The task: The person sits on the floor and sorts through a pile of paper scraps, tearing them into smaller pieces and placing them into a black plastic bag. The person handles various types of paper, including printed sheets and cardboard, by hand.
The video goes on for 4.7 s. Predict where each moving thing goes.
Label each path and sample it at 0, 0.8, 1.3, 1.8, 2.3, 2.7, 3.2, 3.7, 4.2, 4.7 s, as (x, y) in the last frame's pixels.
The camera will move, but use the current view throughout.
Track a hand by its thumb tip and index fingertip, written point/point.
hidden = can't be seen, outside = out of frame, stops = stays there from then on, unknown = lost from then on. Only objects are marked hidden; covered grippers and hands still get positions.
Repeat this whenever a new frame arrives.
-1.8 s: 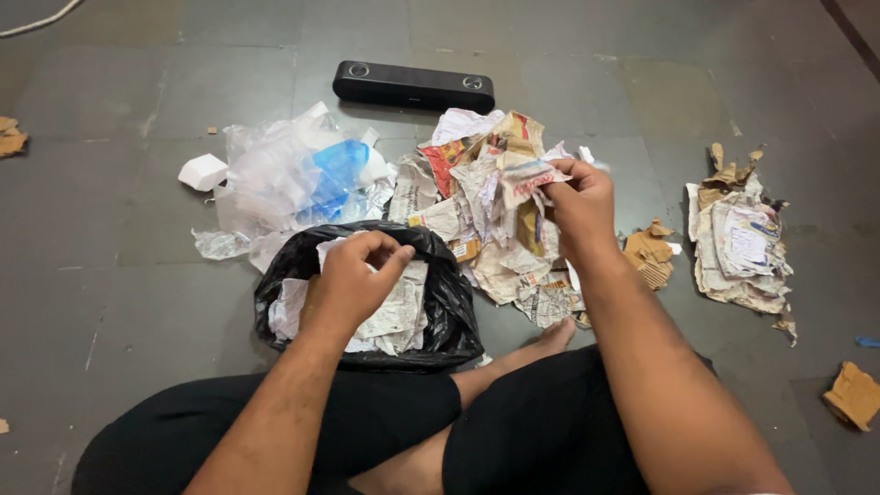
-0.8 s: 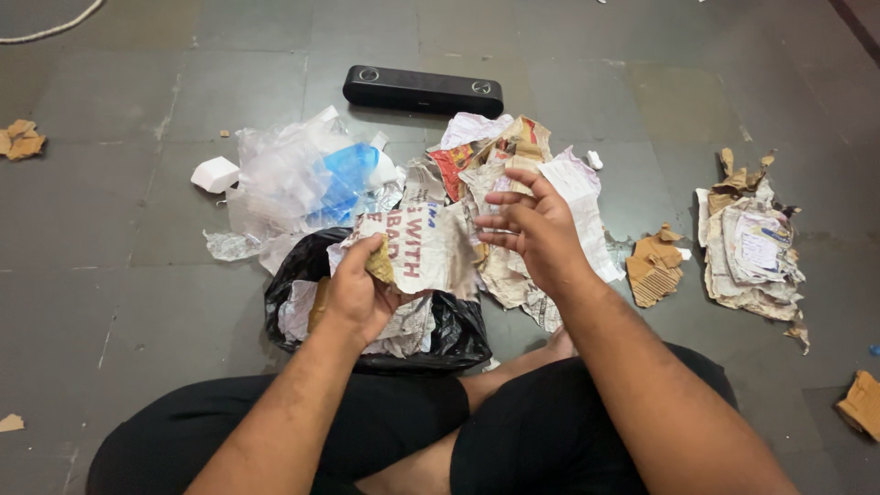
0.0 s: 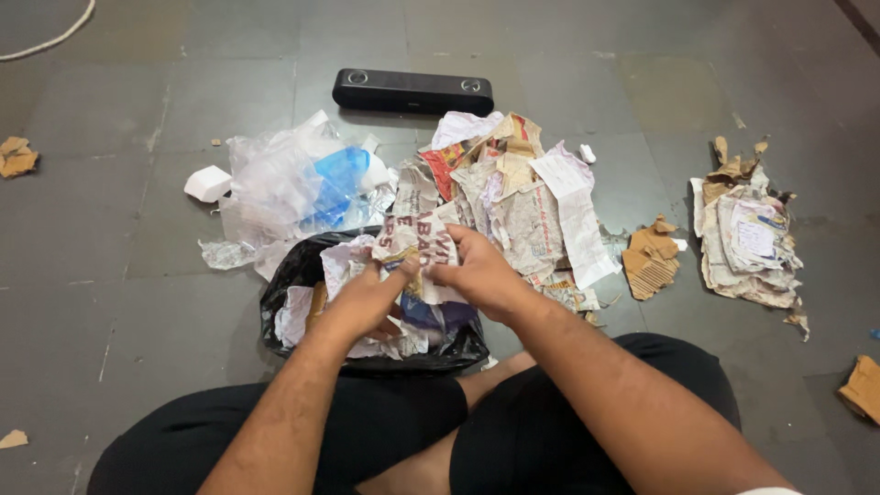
newspaper scrap with large red letters: (419, 250) (405, 306) (382, 291) (393, 275) (396, 302) stops
long white printed receipt: (575, 213) (575, 213) (575, 213) (570, 179) (552, 143) (466, 198) (417, 244) (412, 232) (410, 241) (408, 249)
left hand: (407, 263)/(400, 275) (372, 305)/(363, 293) (345, 286)/(336, 283) (374, 294)/(360, 289) (401, 265)/(388, 269) (402, 249)/(399, 236) (410, 267)/(386, 202) (406, 280)/(351, 189) (407, 273)/(397, 227) (378, 239)/(384, 240)
right hand: (428, 275)/(422, 245) (431, 296)/(430, 257) (443, 281)/(441, 261) (538, 218)/(551, 203) (552, 176)/(558, 153) (483, 206)/(491, 164) (436, 262)/(438, 214) (432, 285)/(430, 203) (435, 269)/(435, 237) (438, 246)/(444, 200)

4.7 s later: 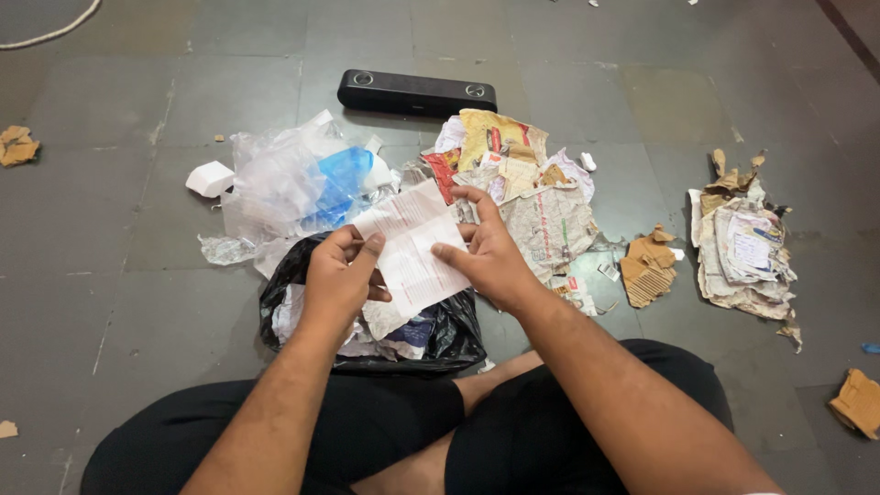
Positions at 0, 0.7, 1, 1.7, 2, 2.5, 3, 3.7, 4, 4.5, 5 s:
long white printed receipt: (413, 250) (371, 303) (371, 308) (390, 310) (395, 319) (400, 339) stops
thin white paper scrap: hidden hidden hidden hidden hidden hidden (552, 217) (429, 283) (424, 279) (391, 285) (373, 304)
left hand: (378, 238)/(385, 240) (343, 298)/(333, 285) (355, 309)/(345, 293) (370, 329)/(350, 283) (367, 309)/(350, 278) (394, 268)/(376, 263) (468, 290)/(458, 278) (427, 289)/(417, 252) (420, 284)/(417, 275) (368, 286)/(358, 258) (340, 292)/(321, 272)
right hand: (439, 247)/(446, 201) (393, 331)/(371, 286) (379, 354)/(366, 302) (416, 256)/(418, 234) (484, 236)/(520, 194) (513, 201)/(519, 204) (600, 210)/(567, 194) (454, 281)/(453, 227) (449, 292)/(432, 259) (497, 236)/(494, 196) (510, 299)/(518, 281)

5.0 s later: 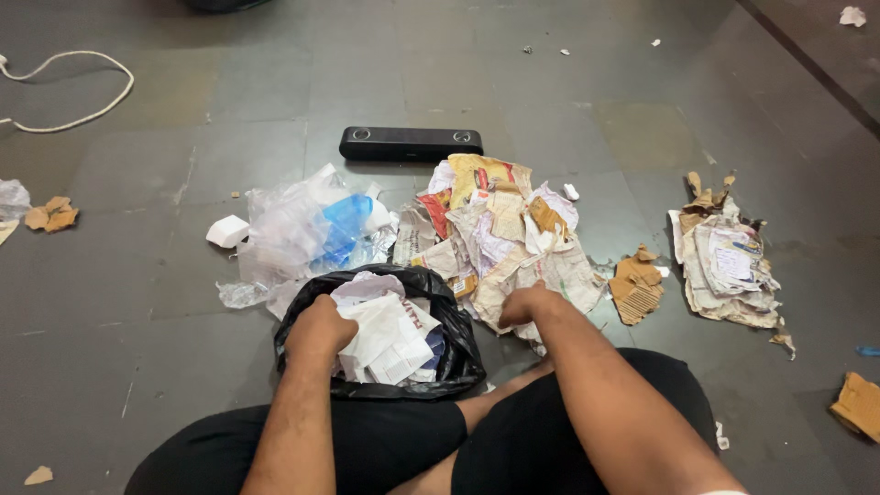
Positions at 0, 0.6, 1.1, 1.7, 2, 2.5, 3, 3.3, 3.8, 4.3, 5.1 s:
thin white paper scrap: (375, 330) (388, 335) (394, 347) stops
gray newspaper piece with red stripe: (554, 276) (497, 256) (462, 271) (417, 261) (407, 269) (413, 256) (421, 276) (413, 271) (423, 268) (419, 265) (427, 262)
left hand: (346, 323)/(328, 307) (386, 343)/(355, 313) (425, 299)/(397, 248) (389, 271)/(366, 257) (392, 274)/(376, 240) (395, 295)/(386, 252) (385, 271)/(384, 271) (376, 266)/(362, 252) (398, 293)/(400, 272) (393, 305)/(380, 252) (381, 274)/(392, 280)
right hand: (505, 323)/(511, 305) (497, 262)/(507, 254) (485, 258)/(471, 250) (511, 214)/(478, 214) (447, 281)/(446, 228) (452, 283)/(450, 239) (462, 256)/(454, 262) (462, 248)/(459, 239) (465, 265)/(456, 252) (456, 292)/(449, 234) (472, 248)/(463, 249)

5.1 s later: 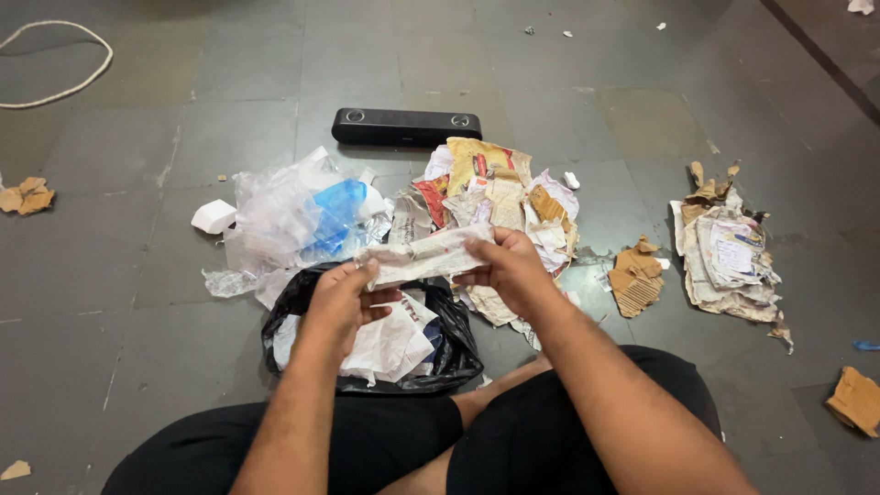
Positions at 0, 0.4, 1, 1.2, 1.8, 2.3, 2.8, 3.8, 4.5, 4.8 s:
gray newspaper piece with red stripe: (426, 257) (426, 286) (356, 267) (330, 285) (343, 322) (341, 328) (329, 327) (290, 324) stops
newspaper scrap with blue and yellow picture: hidden hidden (506, 279) (506, 279) (506, 279) (506, 279) (501, 255) (396, 293) (412, 274) (400, 281)
left hand: (375, 265)/(387, 272) (425, 291)/(414, 287) (354, 269)/(351, 254) (327, 293)/(318, 287) (334, 321)/(322, 314) (331, 302)/(310, 305) (341, 282)/(326, 291) (382, 272)/(344, 235) (397, 288)/(391, 255) (385, 284)/(388, 264)
right hand: (472, 240)/(462, 240) (428, 290)/(442, 281) (433, 297)/(417, 296) (551, 207)/(543, 193) (523, 216)/(522, 204) (484, 329)/(467, 305) (488, 281)/(500, 265) (450, 253)/(448, 210) (448, 266)/(447, 238) (440, 275)/(439, 251)

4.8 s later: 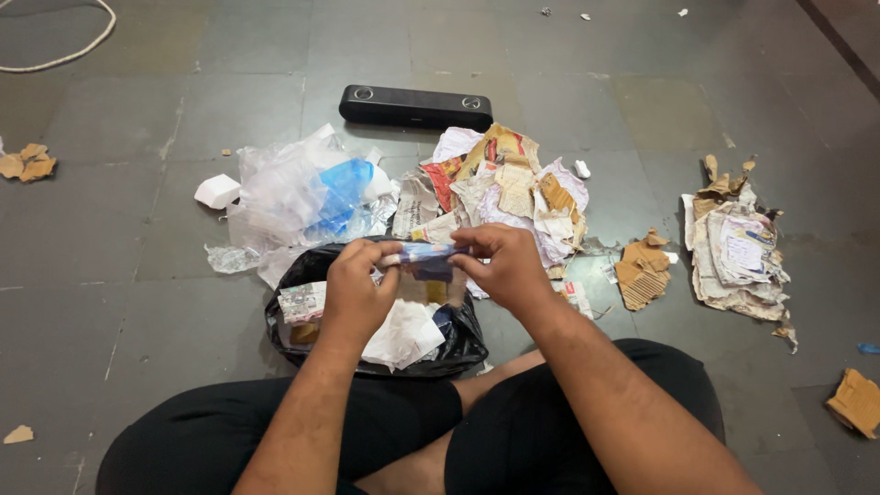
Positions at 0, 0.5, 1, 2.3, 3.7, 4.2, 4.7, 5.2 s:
newspaper scrap with blue and yellow picture: (428, 264) (424, 273) (425, 266) (402, 246) (410, 317) (409, 326) stops
crumpled lilac handwritten sheet: (512, 220) (512, 220) (512, 220) (512, 220) (512, 220) (499, 237) (485, 187) (415, 242)
left hand: (396, 266)/(399, 245) (388, 249)/(395, 254) (409, 280)/(399, 243) (392, 260)/(375, 240) (375, 256)/(368, 240) (377, 257)/(367, 243) (386, 251)/(378, 236) (410, 275)/(411, 233)
right hand: (452, 259)/(452, 235) (459, 234)/(449, 238) (448, 265)/(445, 243) (436, 274)/(422, 248) (401, 319)/(389, 270) (495, 278)/(503, 246) (522, 202)/(524, 172) (476, 234)/(452, 216)

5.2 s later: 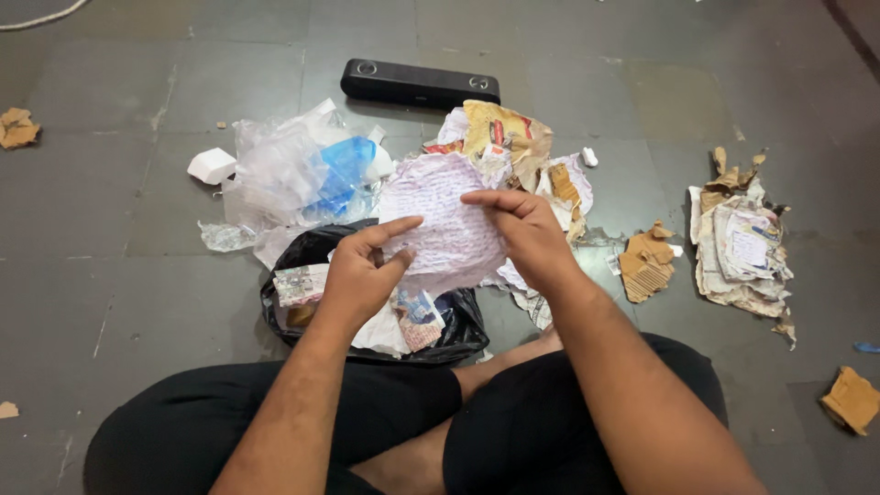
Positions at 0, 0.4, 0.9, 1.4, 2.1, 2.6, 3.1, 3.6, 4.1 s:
crumpled lilac handwritten sheet: (440, 223) (422, 203) (435, 216) (430, 242) (421, 238) (426, 227) (427, 237) (408, 249) (379, 274)
left hand: (417, 258)/(420, 215) (411, 259)/(397, 196) (410, 262)/(406, 223) (405, 233)/(398, 221) (391, 226)/(327, 177) (409, 256)/(400, 206) (386, 251)/(393, 236) (371, 257)/(370, 253) (365, 320)/(358, 334)
right hand: (488, 218)/(464, 198) (454, 259)/(448, 198) (460, 250)/(459, 199) (465, 229)/(457, 225) (450, 247)/(443, 210) (451, 256)/(448, 180) (472, 236)/(458, 221) (443, 245)/(445, 244) (409, 274)/(412, 263)

